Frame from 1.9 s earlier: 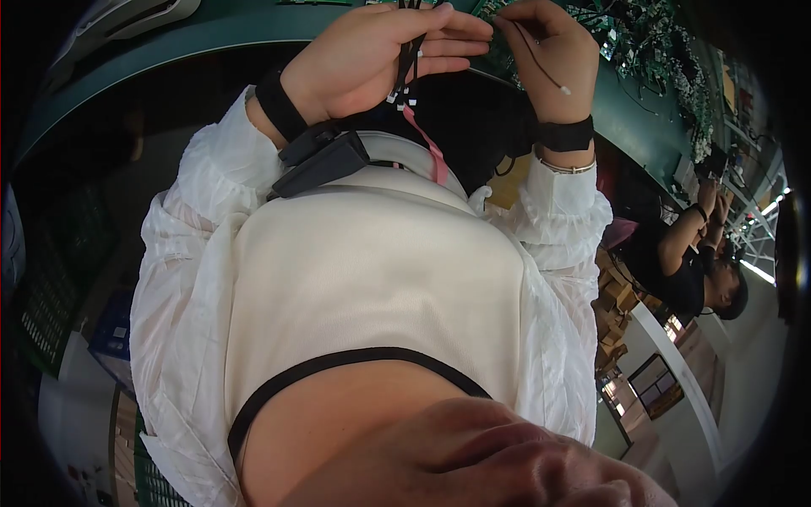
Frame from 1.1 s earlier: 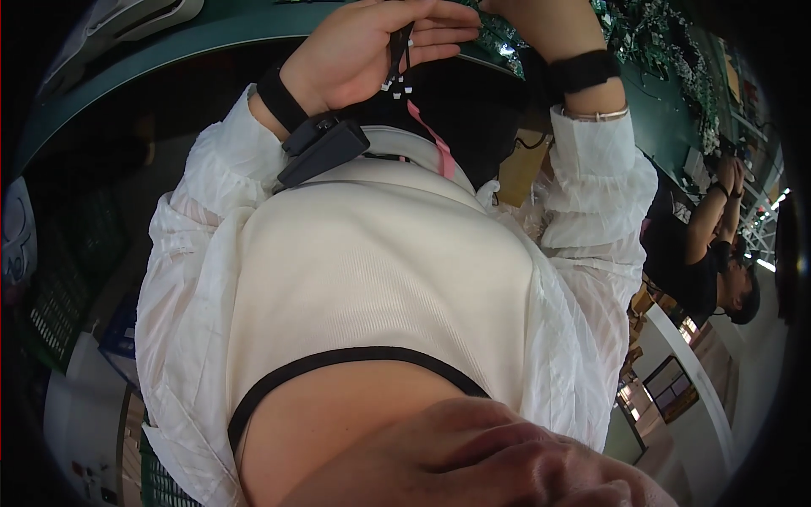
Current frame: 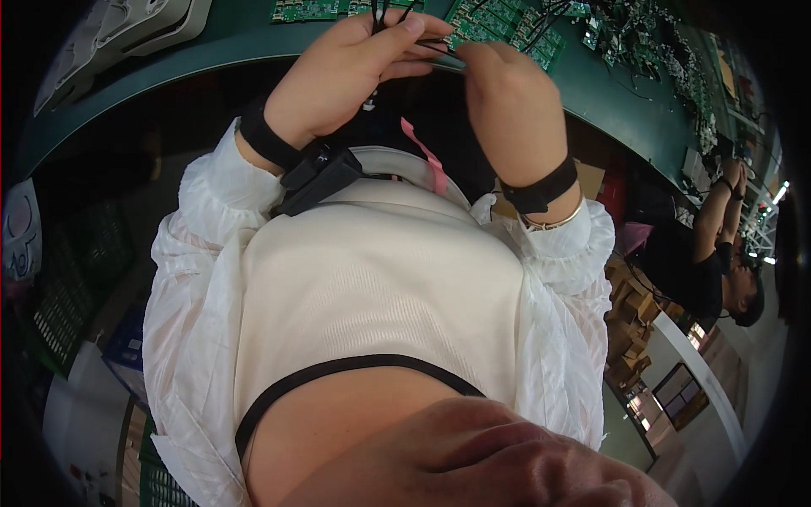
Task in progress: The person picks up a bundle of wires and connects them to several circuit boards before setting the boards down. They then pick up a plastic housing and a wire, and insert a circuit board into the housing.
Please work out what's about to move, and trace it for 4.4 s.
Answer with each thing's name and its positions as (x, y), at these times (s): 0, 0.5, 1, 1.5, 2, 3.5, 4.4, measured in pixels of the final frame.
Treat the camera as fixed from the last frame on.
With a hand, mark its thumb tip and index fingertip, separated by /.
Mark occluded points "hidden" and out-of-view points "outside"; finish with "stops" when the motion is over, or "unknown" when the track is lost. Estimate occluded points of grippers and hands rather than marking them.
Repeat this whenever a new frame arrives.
bundle of black wires: (379, 32) (413, 26) (449, 118) (449, 122) (440, 117) (392, 108) outside
green circuit board panel: (507, 28) (507, 28) (507, 28) (507, 28) (509, 38) (700, 85) hidden
green circuit board panel: (329, 8) (329, 8) (329, 8) (329, 8) (329, 8) outside (472, 9)
black wire with white connectors: (433, 47) (561, 77) (509, 74) (515, 33) (526, 47) hidden hidden
left hand: (409, 14)/(442, 18) (422, 43)/(441, 47) (420, 87)/(421, 77) (419, 89)/(422, 79) (418, 91)/(422, 78) (386, 79)/(405, 71) outside/(404, 4)
right hand: (463, 72)/(459, 53) (509, 49)/(511, 44) (477, 41)/(475, 31) (477, 31)/(483, 27) (537, 79)/(554, 67) (694, 88)/(688, 82) (540, 70)/(527, 55)

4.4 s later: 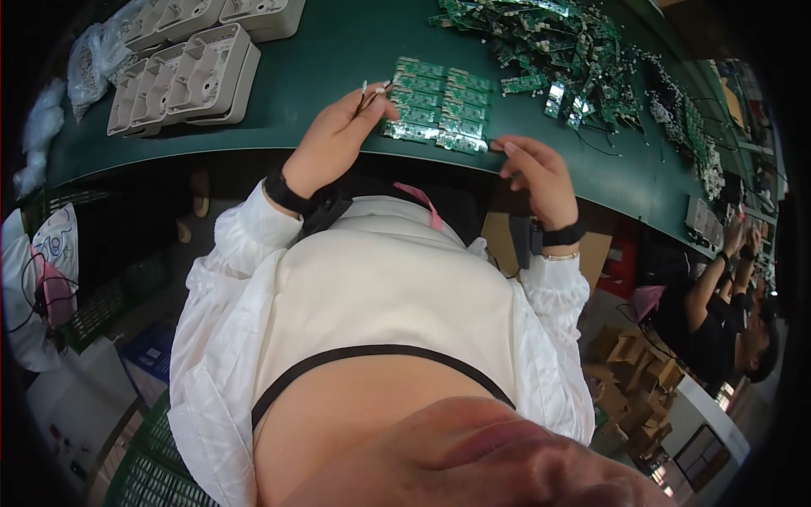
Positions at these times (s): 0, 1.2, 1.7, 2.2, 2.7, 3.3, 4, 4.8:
bundle of black wires: (369, 100) (380, 63) (379, 63) (360, 66) (383, 76) (381, 79) (386, 67) (395, 105)
black wire with white connectors: hidden (442, 72) (438, 50) (517, 104) (510, 82) (478, 59) stops
black wire with white connectors: hidden (436, 80) (435, 54) (403, 74) (413, 78) (413, 84) (442, 112) (497, 103)
left hand: (380, 100)/(391, 105) (409, 78)/(423, 92) (431, 87)/(431, 88) (410, 77)/(414, 86) (418, 88)/(412, 97) (417, 92)/(412, 101) (427, 78)/(431, 77) (406, 74)/(440, 83)
right hand: (507, 148)/(501, 135) (473, 44)/(461, 48) (434, 106)/(431, 85) (486, 100)/(486, 93) (480, 83)/(476, 74) (481, 80)/(479, 75) (457, 133)/(452, 123) (475, 97)/(470, 89)

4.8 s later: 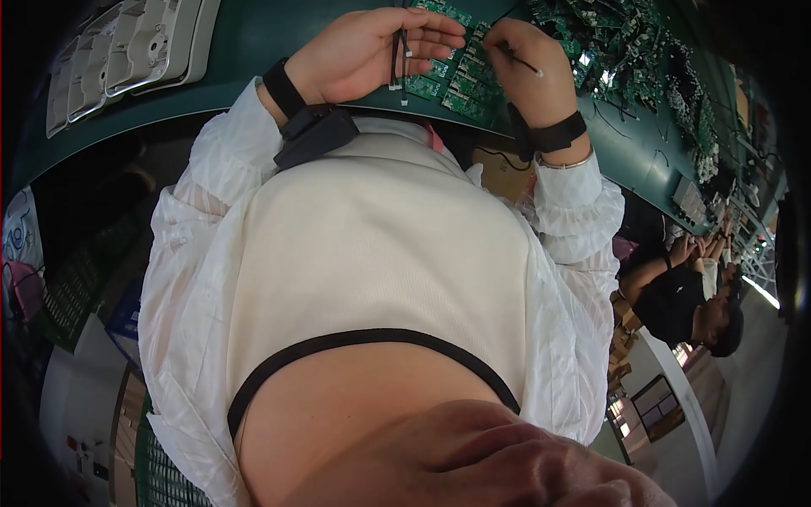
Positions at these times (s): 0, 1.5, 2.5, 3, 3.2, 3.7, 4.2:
bundle of black wires: (399, 53) hidden (380, 48) (400, 53) (402, 54) (396, 53) (406, 62)
black wire with white connectors: (517, 58) (674, 171) hidden hidden hidden hidden hidden
black wire with white connectors: hidden hidden (544, 98) (511, 76) (504, 77) (518, 38) hidden
right hand: (491, 46)/(487, 36) (658, 170)/(660, 166) (531, 99)/(532, 90) (491, 70)/(491, 60) (492, 70)/(492, 60) (491, 59)/(496, 52) (439, 90)/(450, 69)

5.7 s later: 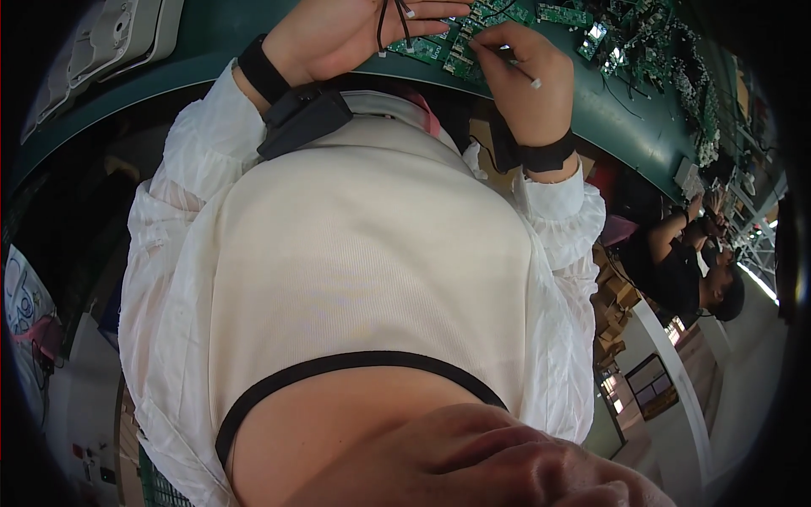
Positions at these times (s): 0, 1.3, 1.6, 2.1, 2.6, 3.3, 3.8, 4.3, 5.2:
bundle of black wires: (393, 15) hidden hidden (350, 31) (350, 32) (309, 1) (306, 19) outside (690, 61)
green circuit board panel: (454, 35) (454, 35) (454, 35) (454, 35) (454, 35) (454, 35) (479, 52) (710, 67) (742, 99)
black wire with white connectors: hidden (487, 27) (558, 69) (519, 91) (511, 77) (486, 20) (458, 62) hidden hidden
left hand: outside (466, 30)/(467, 54) outside/(450, 3) outside outside outside outside outside (725, 76)/(710, 60)
right hand: (478, 45)/(482, 38) (495, 46)/(501, 38) (529, 66)/(528, 57) (476, 62)/(472, 54) (478, 61)/(473, 51) (516, 68)/(529, 54) (530, 76)/(522, 80) (710, 90)/(702, 89) (678, 74)/(658, 48)

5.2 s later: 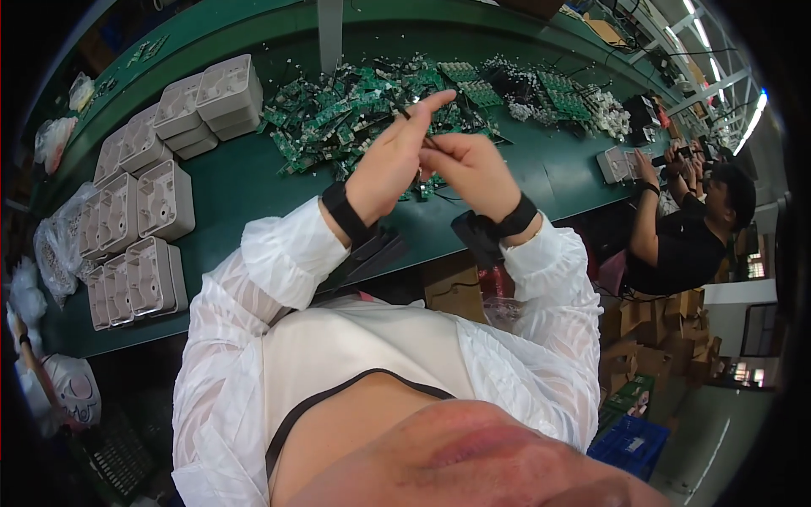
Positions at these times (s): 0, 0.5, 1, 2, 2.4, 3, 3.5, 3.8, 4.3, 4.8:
bundle of black wires: (421, 131) (518, 78) hidden hidden hidden hidden hidden hidden hidden hidden
white plastic housing: (153, 276) (153, 276) (153, 279) (256, 260) (256, 260) (254, 262) (257, 264) (255, 263) (258, 270) (252, 270)
small green circuit board with wire: hidden hidden hidden (346, 168) (349, 193) (312, 249) (300, 225) (298, 239) (296, 292) (286, 298)
left hand: (425, 108)/(439, 98) (290, 271)/(281, 243) (179, 300)/(165, 298) (270, 304)/(264, 293) (271, 299)/(222, 252) (278, 300)/(228, 252) (273, 300)/(229, 250) (271, 299)/(227, 250) (274, 303)/(228, 250) (270, 307)/(224, 252)
right hand: (421, 153)/(408, 149) (516, 80)/(520, 81) (438, 112)/(429, 98) (354, 169)/(340, 161) (323, 220)/(315, 211) (286, 275)/(271, 274) (294, 249)/(283, 241) (314, 234)/(303, 233) (307, 293)/(298, 287) (293, 296)/(283, 286)

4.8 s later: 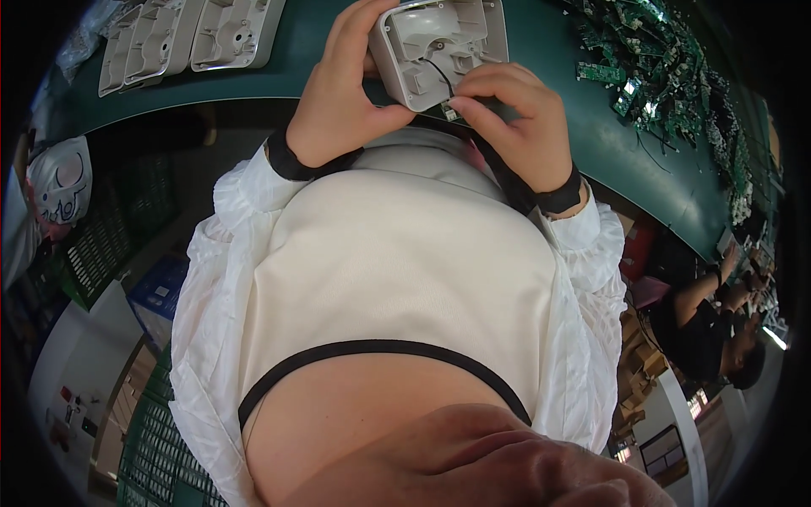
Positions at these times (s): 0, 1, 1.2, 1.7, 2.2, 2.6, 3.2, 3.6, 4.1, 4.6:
white plastic housing: (441, 48) (608, 131) (695, 193) (706, 198) stops
white plastic housing: (236, 28) (236, 28) (251, 9) (260, 15) (441, 38) (447, 43) (454, 47) (437, 46) (442, 50) (444, 52)
small green circuit board with wire: hidden hidden hidden hidden hidden (721, 114) (642, 69) (619, 55) (511, 59) (482, 34)
left hand: (412, 107)/(392, 1) (306, 51)/(275, 13) (275, 41)/(251, 22) (278, 52)/(264, 45) (417, 91)/(421, 75) (418, 96)/(422, 82) (420, 95)/(408, 5) (414, 99)/(395, 8) (417, 106)/(400, 7) (425, 112)/(403, 9)
right hand: (463, 113)/(460, 95) (615, 187)/(615, 177) (683, 222)/(686, 214) (699, 212)/(702, 211) (690, 138)/(696, 128) (729, 138)/(726, 128) (585, 48)/(583, 37) (537, 38)/(539, 25) (464, 72)/(455, 59) (449, 76)/(443, 63)

